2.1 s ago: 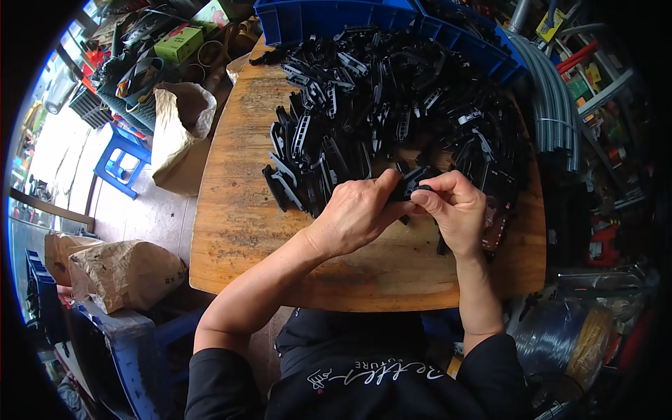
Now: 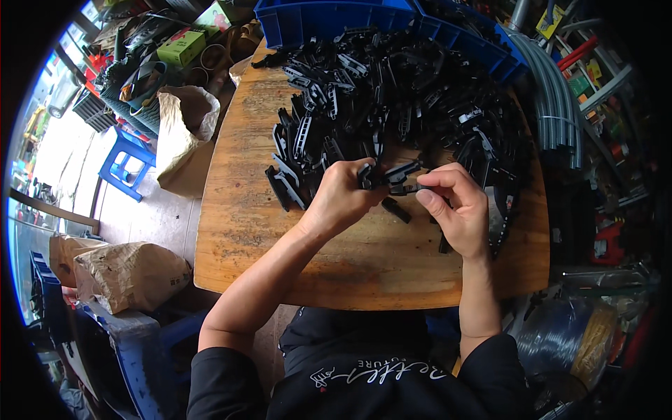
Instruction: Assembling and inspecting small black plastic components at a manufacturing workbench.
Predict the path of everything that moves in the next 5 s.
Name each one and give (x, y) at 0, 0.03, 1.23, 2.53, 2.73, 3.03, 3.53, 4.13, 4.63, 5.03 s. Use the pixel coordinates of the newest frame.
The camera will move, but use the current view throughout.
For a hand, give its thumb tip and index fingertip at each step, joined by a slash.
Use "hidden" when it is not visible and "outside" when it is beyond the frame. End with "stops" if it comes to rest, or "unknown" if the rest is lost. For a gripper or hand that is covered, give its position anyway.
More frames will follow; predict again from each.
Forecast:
bunch of black plastic clips: (380, 176) (384, 180) (407, 200) (329, 124) (323, 131) (367, 158) (369, 161) (393, 187) (402, 192) (403, 195)
small black plastic insert: (396, 210) (396, 210) (396, 210) (396, 210) (396, 210) (396, 210) (402, 198) (414, 185) hidden hidden
left hand: (386, 189)/(385, 178) (386, 192)/(386, 179) (414, 223)/(403, 209) (357, 151)/(354, 126) (356, 143)/(352, 125) (384, 172)/(387, 157) (383, 183)/(386, 169) (398, 204)/(396, 176) (404, 207)/(394, 191) (407, 216)/(395, 203)
right hand: (422, 192)/(424, 176) (419, 193)/(421, 177) (416, 217)/(424, 184) (381, 149)/(396, 127) (388, 136)/(398, 112) (396, 168)/(403, 146) (417, 201)/(415, 188) (418, 192)/(423, 176) (411, 202)/(421, 171) (413, 207)/(425, 185)

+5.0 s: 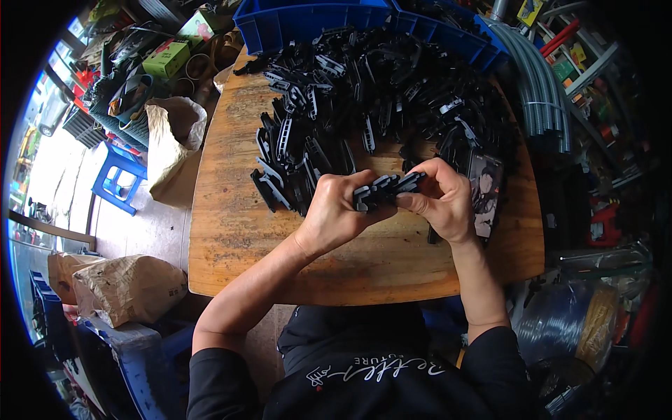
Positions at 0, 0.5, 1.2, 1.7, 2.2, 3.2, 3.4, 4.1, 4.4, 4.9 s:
bunch of black plastic clips: (386, 190) (389, 190) (410, 134) hidden hidden hidden hidden hidden hidden hidden
bunch of black plastic clips: hidden hidden hidden hidden hidden hidden hidden hidden (337, 173) (386, 194)
pile of black plastic parts: (378, 105) (378, 105) (378, 105) (355, 119) (371, 122) (376, 133) (374, 130) (373, 114) stops
left hand: (391, 210)/(379, 198) (400, 216)/(393, 184) (371, 186)/(341, 118) (348, 189)/(350, 150) (261, 118)/(250, 106) (248, 65)/(251, 55) (281, 67)/(281, 51) (367, 223)/(386, 212) (348, 182)/(350, 170) (375, 194)/(385, 185)
right hand: (397, 201)/(408, 178) (403, 199)/(408, 178) (420, 92)/(417, 97) (390, 47)/(393, 35) (351, 89)/(358, 72) (370, 226)/(376, 198) (419, 248)/(424, 237) (419, 205)/(416, 196) (411, 201)/(414, 192) (395, 214)/(398, 199)

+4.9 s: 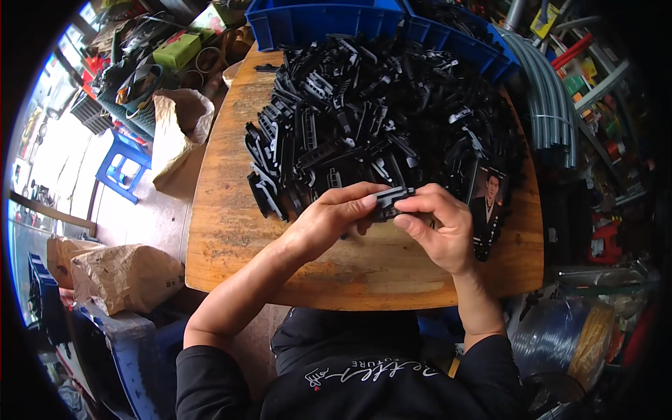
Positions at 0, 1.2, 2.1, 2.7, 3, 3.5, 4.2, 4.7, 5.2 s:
bunch of black plastic clips: (390, 201) (400, 218) (349, 202) (361, 186) (365, 187) (375, 190) (381, 198) (381, 209) (381, 221)
left hand: (378, 200)/(389, 191) (393, 241)/(374, 225) (357, 192)/(369, 159) (369, 204)/(370, 198) (371, 204)/(372, 195) (378, 210)/(377, 193) (385, 214)/(379, 193) (391, 226)/(381, 203) (392, 235)/(387, 212)
right hand: (397, 221)/(401, 206) (394, 234)/(409, 210) (418, 170)/(419, 153) (410, 220)/(406, 203) (407, 207)/(402, 194) (400, 212)/(406, 193) (397, 209)/(405, 190) (389, 223)/(403, 182) (391, 234)/(404, 207)

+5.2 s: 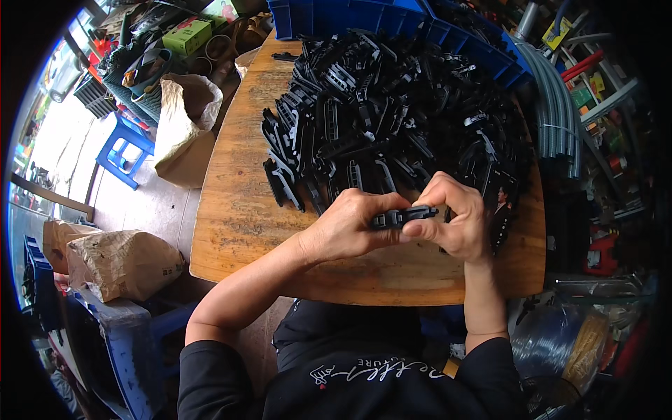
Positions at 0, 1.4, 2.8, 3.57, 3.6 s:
bunch of black plastic clips: (403, 216) (391, 188) (401, 207) (411, 195) (416, 184)
left hand: (412, 231)/(407, 208) (391, 212)/(395, 196) (406, 225)/(404, 197) (409, 228)/(393, 153) (414, 233)/(398, 150)
right hand: (416, 229)/(426, 203) (425, 210)/(425, 196) (415, 215)/(429, 185) (393, 207)/(411, 154) (404, 187)/(418, 145)

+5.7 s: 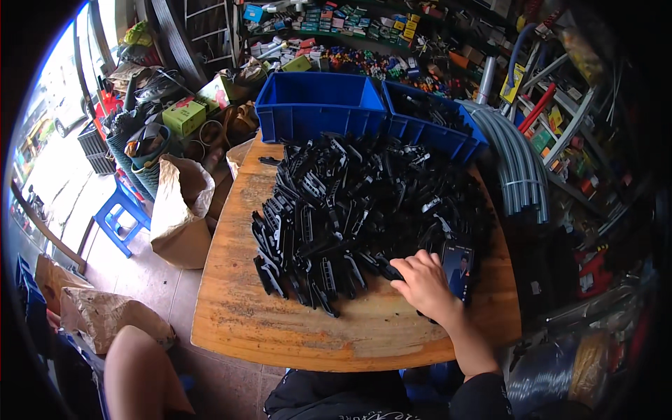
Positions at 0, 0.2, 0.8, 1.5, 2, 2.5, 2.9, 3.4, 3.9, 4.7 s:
bunch of black plastic clips: hidden hidden (340, 252) (358, 261) (364, 269) (370, 278) (371, 286) (377, 284) (368, 278) (354, 278)
right hand: (397, 274)/(396, 258) (399, 258)/(398, 254) (379, 255)/(383, 247) (372, 279)/(370, 269) (369, 279)/(376, 270) (373, 286)/(377, 268) (370, 297)/(379, 272) (369, 302)/(381, 271) (384, 283)/(399, 258) (367, 290)/(374, 274)

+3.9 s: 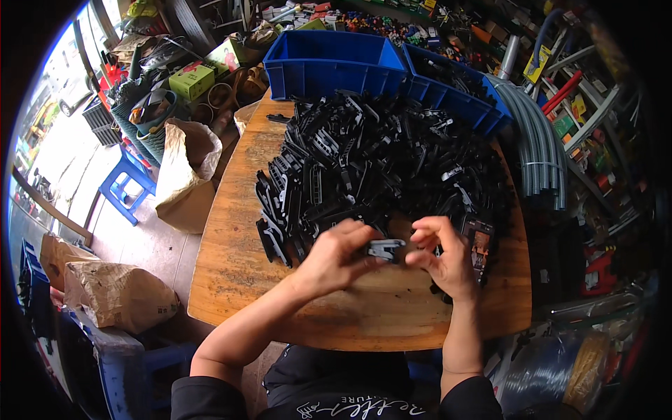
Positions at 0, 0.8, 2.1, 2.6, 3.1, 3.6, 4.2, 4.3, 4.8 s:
bunch of black plastic clips: (383, 250) (368, 249) (362, 237) (353, 226) (365, 236) (378, 250) (383, 257) (384, 258) (324, 216)
left hand: (377, 258)/(379, 240) (377, 265)/(367, 255) (359, 255)/(373, 237) (366, 244)/(369, 237) (374, 257)/(376, 244) (384, 266)/(375, 245) (384, 272)/(378, 251) (385, 272)/(379, 252) (348, 235)/(352, 207)
right hand: (401, 257)/(418, 231) (382, 263)/(391, 245) (397, 245)/(401, 234) (397, 251)/(408, 233) (396, 259)/(403, 240) (387, 259)/(395, 242) (388, 261)/(401, 244) (391, 263)/(402, 246) (395, 237)/(394, 227)

